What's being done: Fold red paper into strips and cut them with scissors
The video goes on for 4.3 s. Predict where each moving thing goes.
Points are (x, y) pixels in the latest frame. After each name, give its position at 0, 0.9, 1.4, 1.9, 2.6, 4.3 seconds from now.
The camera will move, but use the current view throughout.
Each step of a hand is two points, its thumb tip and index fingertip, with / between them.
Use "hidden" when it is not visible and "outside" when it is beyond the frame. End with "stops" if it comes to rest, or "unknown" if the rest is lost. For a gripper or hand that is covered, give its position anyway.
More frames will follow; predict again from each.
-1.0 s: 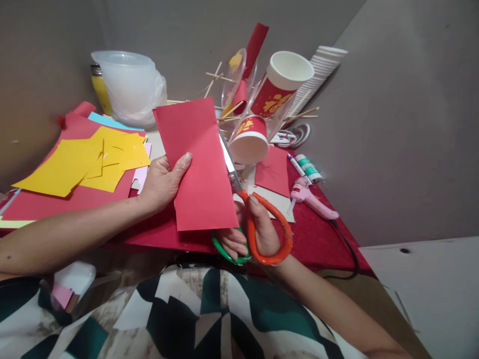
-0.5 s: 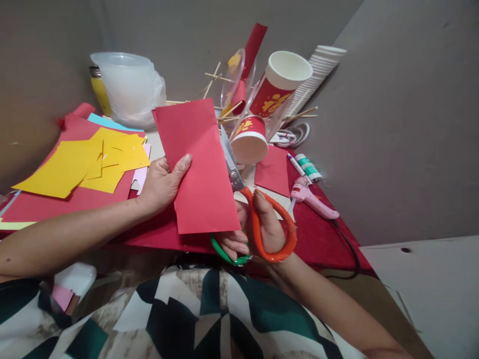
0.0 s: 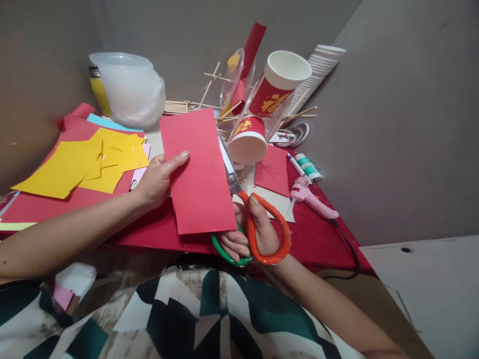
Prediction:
red rectangular paper sheets: (198, 173) (198, 183) (198, 185) (198, 186) (200, 188) (179, 154)
left hand: (194, 151)/(193, 156) (193, 155)/(193, 163) (197, 155)/(195, 165) (196, 156)/(196, 166) (201, 158)/(197, 170) (183, 136)/(172, 133)
right hand: (247, 196)/(232, 230) (245, 193)/(224, 218) (245, 190)/(221, 216) (247, 192)/(228, 218) (251, 184)/(226, 212) unknown

